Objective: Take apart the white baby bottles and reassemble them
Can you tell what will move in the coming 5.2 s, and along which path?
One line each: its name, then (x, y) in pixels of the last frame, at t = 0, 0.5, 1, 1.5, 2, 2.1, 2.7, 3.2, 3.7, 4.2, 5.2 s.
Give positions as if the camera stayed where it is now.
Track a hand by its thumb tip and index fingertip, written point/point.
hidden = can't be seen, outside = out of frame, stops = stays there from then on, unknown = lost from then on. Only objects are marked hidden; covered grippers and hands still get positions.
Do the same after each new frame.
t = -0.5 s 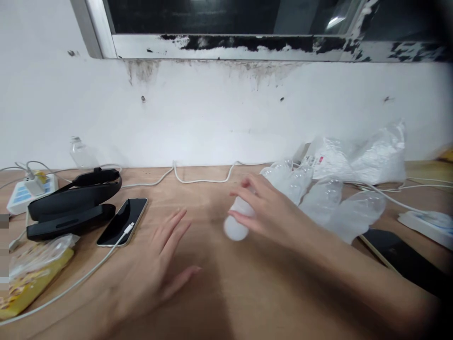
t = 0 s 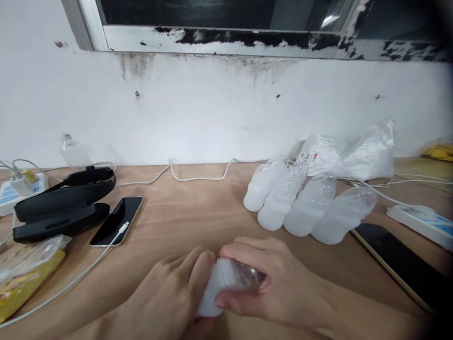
white baby bottle body: (212, 291) (169, 242) (177, 229) (195, 274) (209, 246) (204, 261) (179, 315) (146, 188) stops
clear dome bottle cap: (249, 277) (239, 219) (234, 193) stops
translucent screw ring: hidden (182, 227) (187, 214) (219, 231) (217, 229) (220, 231) (241, 217) (208, 249) (208, 246) (208, 244) (186, 198)
clear silicone nipple: hidden (191, 215) (194, 204) (227, 219) (222, 220) (226, 219) (249, 212) (208, 245) (209, 241) (208, 238) (206, 195)
left hand: (200, 305)/(207, 283) (180, 254)/(175, 236) (187, 242)/(180, 219) (219, 280)/(221, 257) (213, 257)/(216, 226) (224, 274)/(224, 228) outside/(216, 310) (152, 191)/(142, 179) (163, 186)/(139, 162) (209, 255)/(209, 236) (183, 202)/(185, 192)
right hand: (222, 287)/(229, 263) (216, 200)/(217, 195) (190, 241)/(191, 210) (207, 238)/(209, 233) (197, 238)/(205, 202) (204, 230)/(207, 207) (229, 222)/(235, 210) (199, 266)/(194, 237) (207, 247)/(205, 242) (208, 229)/(205, 233) (206, 196)/(204, 187)

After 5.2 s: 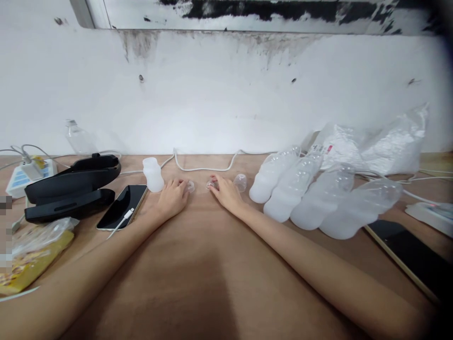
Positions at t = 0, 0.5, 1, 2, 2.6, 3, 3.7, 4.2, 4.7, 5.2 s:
white baby bottle body: (284, 198) (284, 198) (284, 198) (219, 246) (216, 270) (202, 256) (175, 229) (177, 231) (198, 237) (196, 293)
clear dome bottle cap: (307, 167) (307, 167) (307, 167) (247, 236) (254, 260) (287, 226) hidden hidden (246, 197) (246, 197)
translucent screw ring: hidden hidden hidden hidden hidden hidden (185, 214) (187, 217) (216, 228) (229, 259)
clear silicone nipple: hidden hidden hidden hidden hidden hidden (192, 202) (193, 205) (227, 221) (240, 249)
left hand: (187, 191)/(189, 181) (192, 189)/(191, 181) (194, 190)/(192, 182) (217, 260)/(222, 234) (206, 287)/(230, 257) unknown
right hand: (210, 186)/(209, 177) (206, 186)/(205, 179) (207, 185)/(206, 173) (226, 243)/(234, 236) (221, 281)/(229, 277) (266, 235)/(259, 212) (234, 189)/(234, 172) (233, 186)/(229, 177) (202, 256)/(207, 232) (225, 267)/(211, 231)

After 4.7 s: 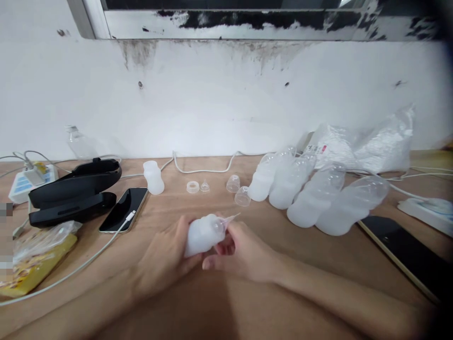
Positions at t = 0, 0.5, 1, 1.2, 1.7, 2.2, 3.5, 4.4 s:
white baby bottle body: (199, 237) (198, 288) (213, 259) (197, 219) (176, 196) (173, 188) (171, 175) (171, 175)
translucent screw ring: (215, 228) (227, 254) (231, 229) (256, 193) (223, 232) (223, 231) (213, 228) (200, 193)
clear silicone nipple: (226, 221) (239, 246) (237, 223) (264, 188) (222, 228) (222, 228) (215, 223) hidden
left hand: (200, 249)/(197, 225) (204, 320)/(218, 299) (223, 284)/(223, 246) (203, 237)/(197, 219) (185, 210)/(184, 195) (173, 190)/(178, 170) (216, 237)/(221, 219) (203, 196)/(205, 188)
right hand: (203, 254)/(207, 232) (224, 263)/(211, 230) (221, 233)/(220, 205) (240, 196)/(240, 188) (212, 240)/(214, 228) (212, 240)/(213, 227) (213, 219)/(212, 225) (210, 185)/(210, 178)

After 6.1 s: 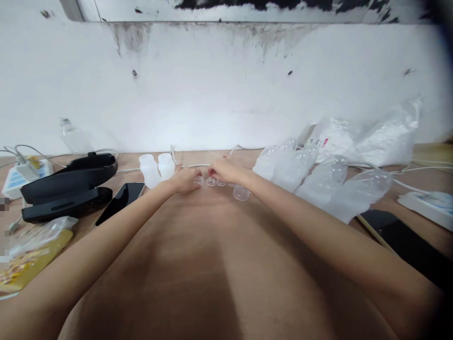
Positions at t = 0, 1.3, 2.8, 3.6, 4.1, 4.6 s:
white baby bottle body: (265, 166) (251, 196) (206, 237) (208, 239) (156, 179) (146, 183)
clear dome bottle cap: hidden (291, 165) (249, 200) stops
translucent screw ring: hidden (275, 175) (219, 236) (225, 244) (225, 217) (216, 230)
clear silicone nipple: hidden hidden (231, 233) (239, 249) (237, 215) (222, 229)
left hand: (200, 183)/(201, 175) (241, 225)/(225, 174) (195, 245)/(201, 230) (191, 231)/(200, 221) (168, 193)/(159, 180) (154, 192)/(145, 176)
right hand: (214, 174)/(211, 177) (272, 173)/(278, 160) (219, 243)/(217, 227) (219, 234)/(210, 238) (231, 225)/(221, 206) (220, 240)/(211, 223)

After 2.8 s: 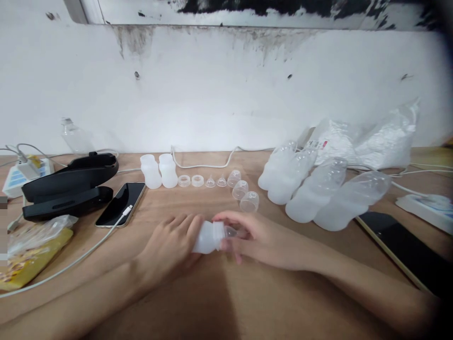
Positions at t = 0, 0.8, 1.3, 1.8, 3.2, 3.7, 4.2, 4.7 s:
white baby bottle body: (205, 237) (207, 239) (156, 179) (146, 183) stops
translucent screw ring: (219, 236) (225, 244) (225, 218) (216, 230) (181, 198) (190, 191) (199, 190) (200, 190)
clear silicone nipple: (231, 233) (239, 249) (238, 216) (222, 230) (203, 195) (207, 189) stops
left hand: (195, 245)/(201, 230) (190, 231)/(200, 221) (168, 193)/(159, 180) (153, 193)/(145, 176) (178, 204)/(180, 200) (189, 195)/(189, 194) (196, 194)/(197, 187) (196, 195)/(197, 189)
right hand: (218, 242)/(217, 228) (219, 234)/(210, 238) (231, 225)/(220, 206) (220, 241)/(211, 223) (202, 196)/(202, 188) (207, 190)/(205, 182) (212, 189)/(211, 183) (212, 189)/(210, 184)

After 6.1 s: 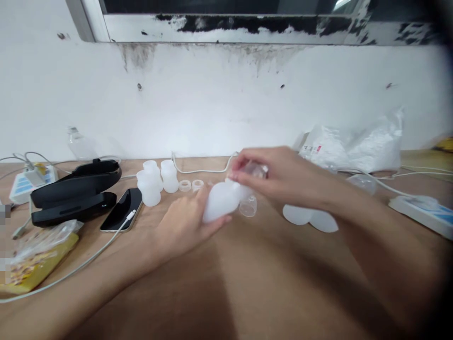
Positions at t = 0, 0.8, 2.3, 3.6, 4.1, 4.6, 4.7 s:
white baby bottle body: (220, 200) (177, 240) (202, 233) (168, 187) stops
clear dome bottle cap: (253, 173) (272, 178) (246, 183) stops
translucent screw ring: (239, 184) (196, 226) (224, 232) (214, 236) (215, 233) (204, 234) (201, 227)
clear silicone nipple: hidden (207, 217) (237, 231) (217, 234) (217, 229) (208, 228) (211, 218)
left hand: (227, 217)/(216, 193) (183, 248)/(184, 222) (195, 247)/(202, 222) (185, 212)/(182, 201) (188, 214)/(185, 202) (208, 242)/(210, 226) (203, 236)/(206, 223)
right hand: (228, 178)/(231, 182) (258, 181)/(255, 168) (221, 221)/(215, 230) (213, 236)/(205, 224) (213, 231)/(213, 230) (211, 225)/(209, 227) (214, 213)/(212, 214)

